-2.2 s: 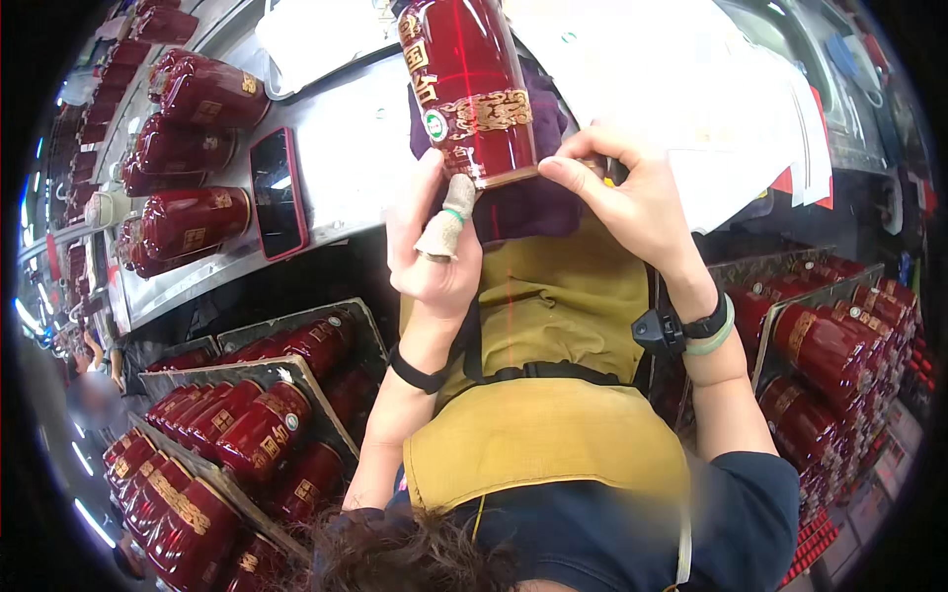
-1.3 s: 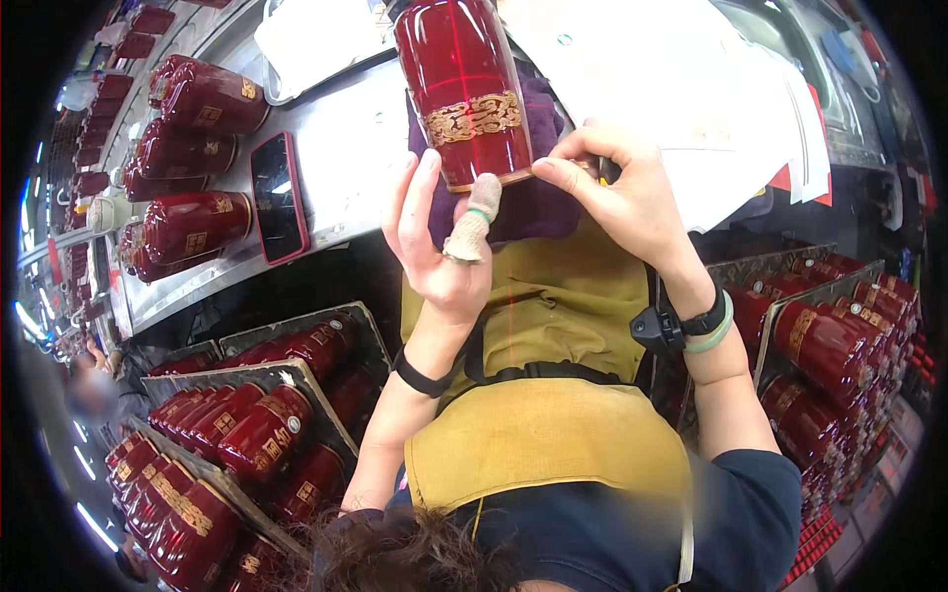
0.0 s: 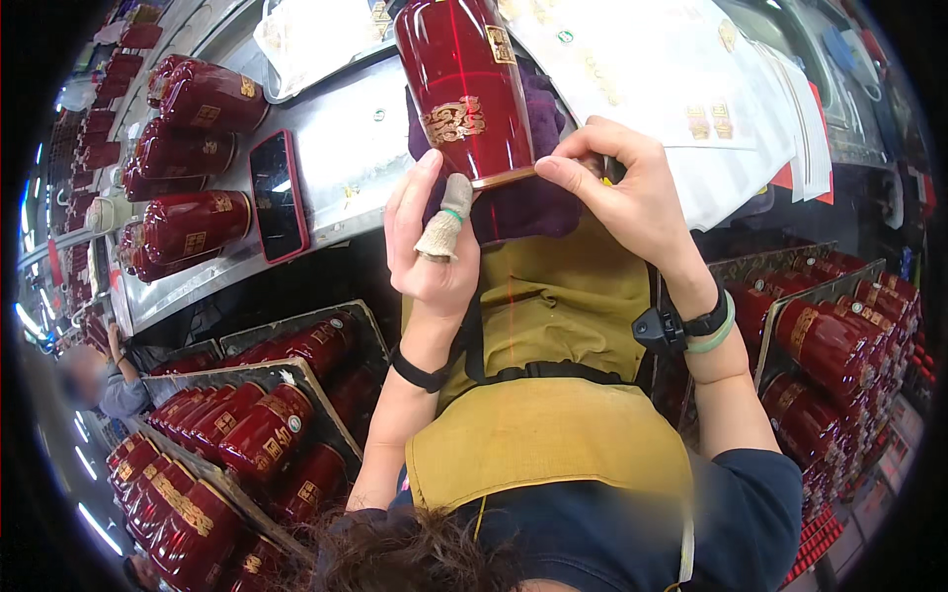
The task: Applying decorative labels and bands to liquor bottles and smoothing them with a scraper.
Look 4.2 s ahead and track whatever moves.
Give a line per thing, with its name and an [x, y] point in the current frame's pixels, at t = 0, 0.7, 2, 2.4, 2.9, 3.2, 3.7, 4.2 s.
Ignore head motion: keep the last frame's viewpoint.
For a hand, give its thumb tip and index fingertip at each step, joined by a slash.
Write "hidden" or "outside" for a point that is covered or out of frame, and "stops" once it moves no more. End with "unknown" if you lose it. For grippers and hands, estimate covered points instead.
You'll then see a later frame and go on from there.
dark green scraper card: [598, 167] [595, 166] [585, 166] [578, 162] [577, 180] [577, 173] [548, 196] [550, 195]
left hand: [461, 187]/[446, 163] [465, 188]/[457, 172] [477, 183]/[475, 170] [459, 185]/[444, 164] [480, 195]/[454, 157] [484, 205]/[475, 163] [471, 180]/[433, 131] [485, 172]/[432, 120]
right hand: [543, 169]/[553, 164] [539, 167]/[552, 168] [527, 171]/[542, 165] [515, 161]/[532, 159] [562, 140]/[548, 129] [582, 138]/[572, 120] [548, 158]/[550, 151] [554, 156]/[552, 150]

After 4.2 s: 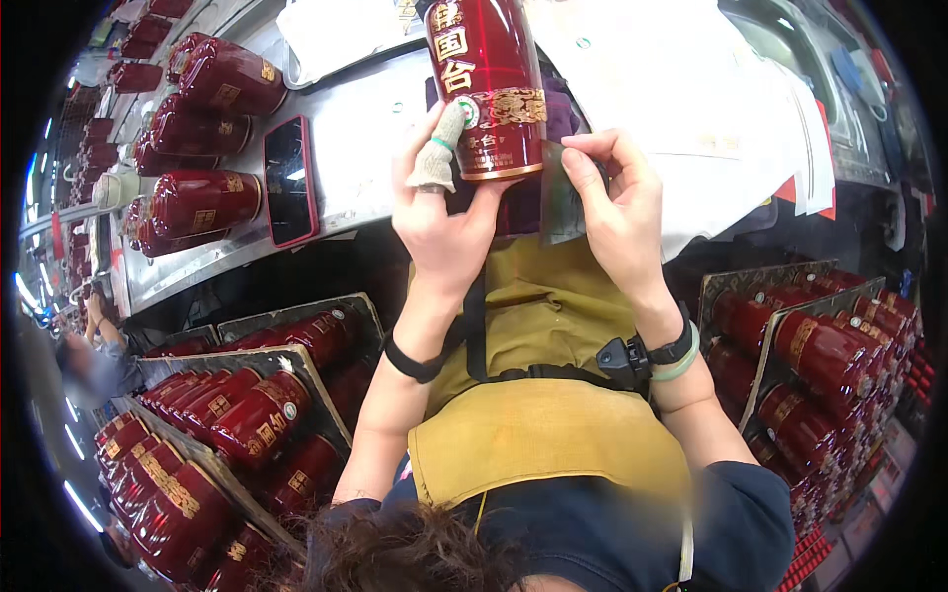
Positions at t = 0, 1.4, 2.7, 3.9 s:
dark green scraper card: [563, 192] [574, 184] [591, 131] [581, 185]
left hand: [500, 167]/[453, 110] [494, 170]/[436, 103] [491, 174]/[443, 102] [468, 164]/[429, 101]
right hand: [568, 154]/[567, 148] [584, 147]/[580, 140] [540, 159]/[548, 145] [571, 144]/[572, 139]

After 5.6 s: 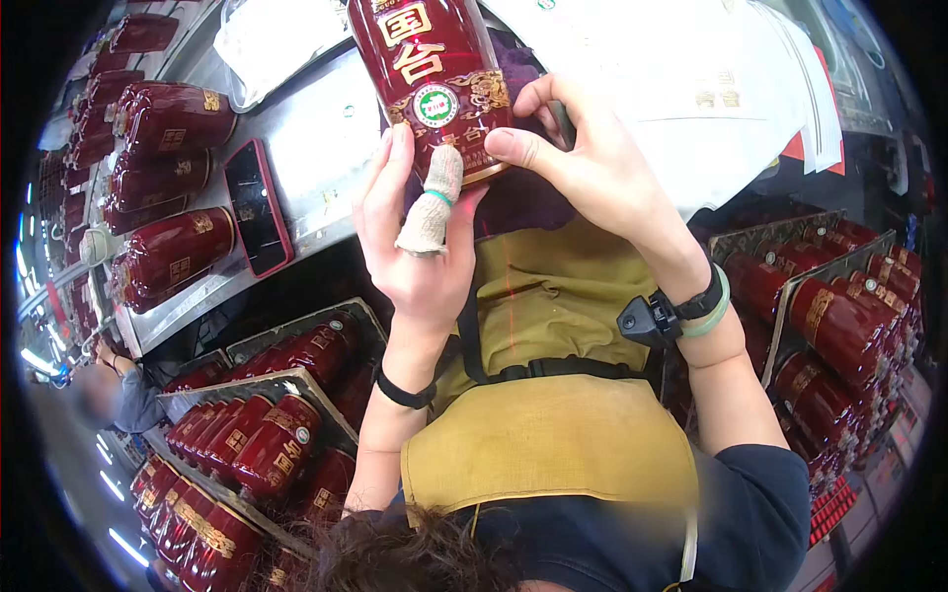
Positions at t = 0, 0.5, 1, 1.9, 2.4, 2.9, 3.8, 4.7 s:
red liquor bottle with gold labels: [434, 86] [435, 84] [435, 74] [441, 74] [442, 69] [438, 77] [439, 80] [451, 76]
dark green scraper card: [563, 124] [569, 118] [597, 67] outside outside [507, 144] [524, 130] [528, 110]
left hand: [472, 188]/[444, 147] [480, 192]/[457, 143] [490, 182]/[512, 128] [479, 200]/[508, 146] [479, 200]/[507, 143] [465, 187]/[420, 151] [461, 183]/[419, 152] [453, 173]/[403, 126]
right hand: [486, 146]/[518, 119] [502, 118]/[511, 123] [603, 41]/[593, 11] outside unknown

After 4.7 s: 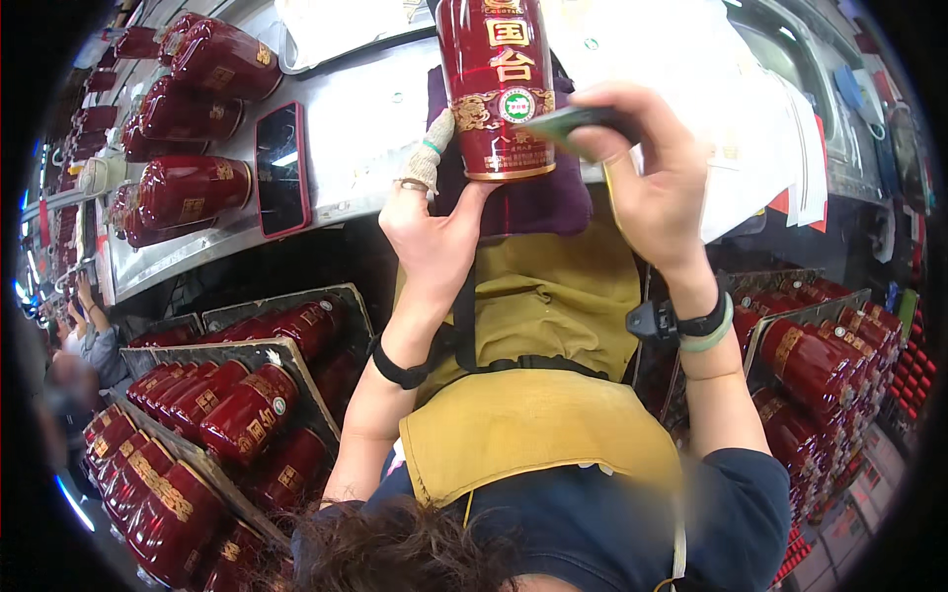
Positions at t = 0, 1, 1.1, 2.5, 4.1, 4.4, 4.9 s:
red liquor bottle with gold labels: [499, 86] [505, 74] [501, 70] [346, 60] [328, 35] [345, 86] [329, 84]
dark green scraper card: [575, 124] [692, 75] [691, 70] [682, 64] stops
left hand: [481, 172]/[449, 120] [441, 52]/[441, 69] [441, 41]/[440, 66] [396, 56]/[314, 48] [336, 63]/[243, 79] [182, 60]/[144, 91] [203, 194]/[188, 172]
right hand: [575, 133]/[578, 100] [692, 43]/[707, 36] [690, 39]/[709, 31] outside [354, 25]/[326, 18] [349, 63]/[331, 56] [261, 87]/[260, 38]

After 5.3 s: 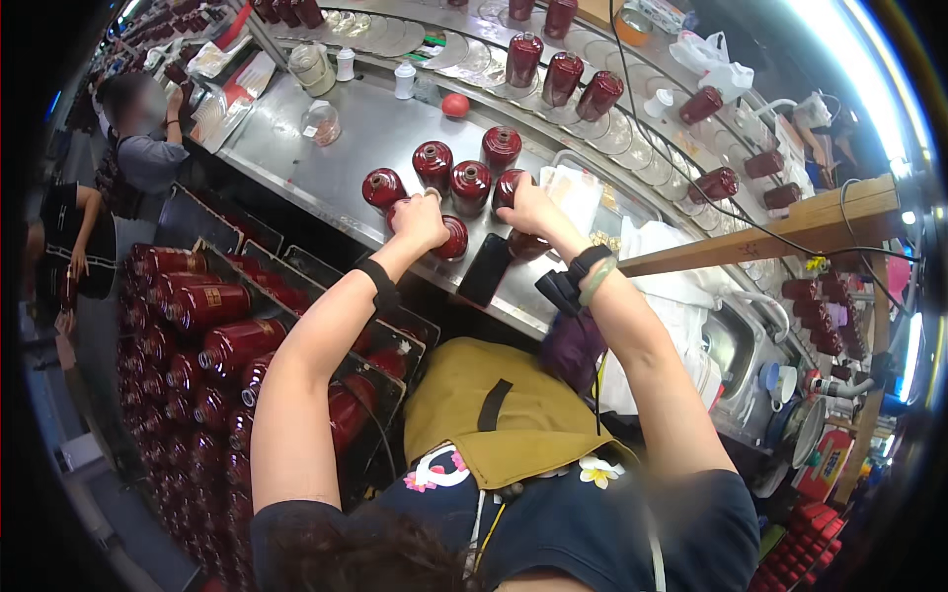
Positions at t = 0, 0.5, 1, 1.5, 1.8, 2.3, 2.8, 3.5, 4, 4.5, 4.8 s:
red liquor bottle with gold labels: [527, 243] [534, 244] [510, 240] [499, 272] [607, 311] [627, 492] outside outside outside outside outside
pair of red liquor bottles: [431, 232] [439, 237] [414, 258] [428, 274] [452, 312] [559, 368] [669, 449] [691, 576] outside outside outside
pair of red liquor bottles: [490, 189] [490, 193] [469, 217] [481, 227] [564, 291] [642, 478] outside outside outside outside outside
left hand: [441, 229]/[431, 206] [437, 233]/[428, 221] [404, 252]/[398, 238] [400, 284]/[403, 271] [415, 322]/[426, 310] [565, 402]/[575, 398] [704, 513]/[744, 495] outside outside outside outside
right hand: [500, 207]/[526, 177] [527, 208]/[523, 194] [481, 211]/[460, 205] [479, 223]/[471, 219] [552, 282]/[547, 273] [631, 459]/[634, 443] outside outside outside outside outside

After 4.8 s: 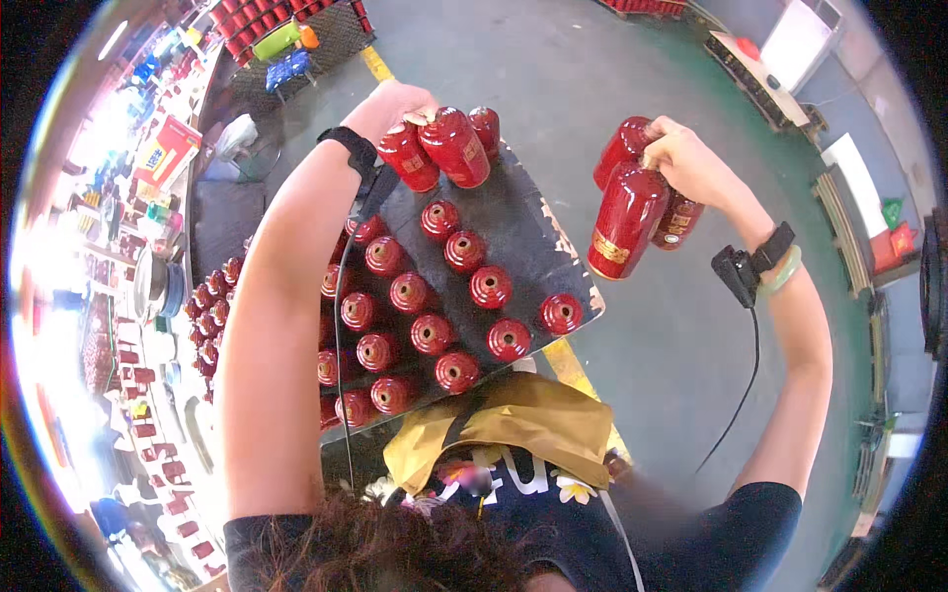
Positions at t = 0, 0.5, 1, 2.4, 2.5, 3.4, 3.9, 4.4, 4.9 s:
red liquor bottle with gold labels: [677, 219] [627, 195] [568, 186] [529, 169] [519, 173] hidden hidden hidden hidden
pair of red liquor bottles: [436, 151] [432, 177] [428, 196] [428, 216] [402, 210] stops
pair of red liquor bottles: [627, 200] [589, 183] [534, 184] [496, 174] [487, 178] [349, 276] stops
pair of red liquor bottles: [302, 410] [302, 410] [302, 410] [302, 410] [302, 410] [302, 410] [346, 382] [353, 384] [329, 397]
left hand: [429, 114]/[416, 114] [442, 145]/[434, 147] [447, 166]/[441, 172] [453, 215]/[437, 199] [442, 240]/[425, 224] [267, 442]/[255, 444] [259, 422]/[249, 426] [272, 424]/[269, 429] [266, 435]/[265, 437]
right hand: [661, 163]/[647, 164] [599, 162]/[591, 169] [533, 175]/[532, 176] [507, 196]/[498, 192] [500, 201]/[490, 197] [329, 427]/[314, 418] [318, 424]/[294, 409] [320, 429]/[304, 412] [299, 432]/[297, 422]

